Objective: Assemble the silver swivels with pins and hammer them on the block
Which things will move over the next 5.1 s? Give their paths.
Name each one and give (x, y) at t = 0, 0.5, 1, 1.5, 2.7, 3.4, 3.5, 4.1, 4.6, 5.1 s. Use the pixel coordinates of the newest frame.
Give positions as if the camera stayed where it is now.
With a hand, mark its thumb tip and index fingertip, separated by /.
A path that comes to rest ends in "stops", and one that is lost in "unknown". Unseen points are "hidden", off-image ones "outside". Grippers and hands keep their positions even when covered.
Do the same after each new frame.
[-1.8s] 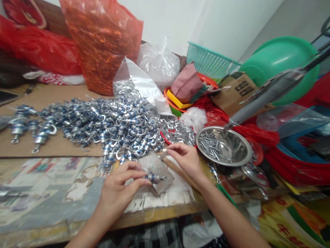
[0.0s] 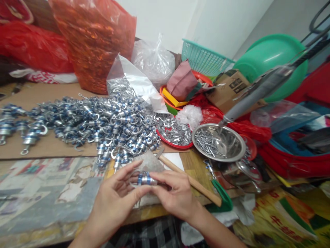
wooden-handled hammer: (188, 178) (188, 178) hidden hidden (189, 187) (190, 180) (190, 180) hidden hidden (178, 171)
left hand: (148, 185)/(141, 164) (148, 183)/(140, 155) (146, 184)/(139, 154) (144, 187)/(139, 153) (146, 184)/(140, 152) stops
right hand: (149, 187)/(144, 179) (178, 137)/(172, 137) (154, 169)/(152, 173) (140, 173)/(135, 170) (181, 185)/(172, 168) (145, 178)/(140, 176) (147, 175)/(144, 173) (154, 170)/(152, 171) (141, 174)/(137, 176) (177, 173)/(176, 166)

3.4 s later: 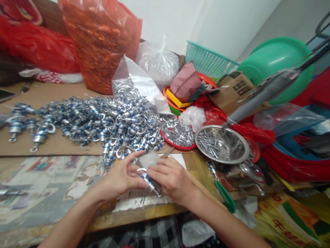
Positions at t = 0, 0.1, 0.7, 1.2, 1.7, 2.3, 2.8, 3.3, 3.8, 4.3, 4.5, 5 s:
silver and blue swivel hook: (148, 180) (149, 179) (148, 180) (149, 182) (148, 180) (149, 180) (151, 180) (156, 177) (153, 174) (154, 181) (156, 180) (153, 179)
wooden-handled hammer: (195, 181) (195, 181) hidden hidden (183, 171) (191, 189) (185, 168) (192, 174) stops
left hand: (151, 185)/(145, 153) (151, 185)/(145, 153) (149, 186)/(145, 154) (150, 185)/(145, 154) (151, 184)/(146, 153) (151, 184)/(145, 152) (148, 180)/(149, 175) (149, 176)/(154, 173) (153, 179)/(156, 167) (149, 180)/(153, 181) (152, 180)/(154, 182) (151, 180)/(151, 173)
right hand: (150, 177)/(145, 174) (152, 174)/(149, 172) (159, 169)/(156, 170) (145, 173)/(142, 175) (181, 173)/(179, 166) (186, 194)/(170, 178) (181, 153)/(177, 149) (183, 135)/(181, 137) (161, 173)/(159, 178) (161, 192)/(157, 187) (164, 192)/(155, 190) (158, 186)/(153, 182)

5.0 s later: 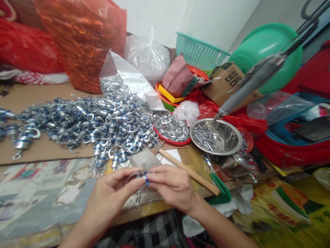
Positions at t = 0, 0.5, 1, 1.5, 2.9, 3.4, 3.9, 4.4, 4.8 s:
silver and blue swivel hook: (145, 178) (144, 183) (143, 178) (139, 176) (141, 178) (142, 180) (143, 180) (144, 179) (145, 174)
wooden-handled hammer: (187, 170) (187, 170) (187, 170) (187, 170) (187, 170) (185, 170) (185, 190) (182, 168) (186, 170)
left hand: (143, 178)/(143, 172) (147, 179)/(134, 153) (143, 178)/(129, 150) (143, 179)/(130, 150) (144, 180)/(132, 151) (143, 181)/(132, 152) (143, 181)/(130, 150) (140, 177)/(140, 177) (137, 171)/(141, 168)
right hand: (150, 184)/(145, 181) (173, 133)/(168, 132) (158, 155)/(154, 155) (150, 183)/(139, 175) (158, 189)/(137, 178) (178, 166)/(177, 162) (186, 191)/(170, 178) (179, 161)/(175, 156) (177, 129)/(173, 129)

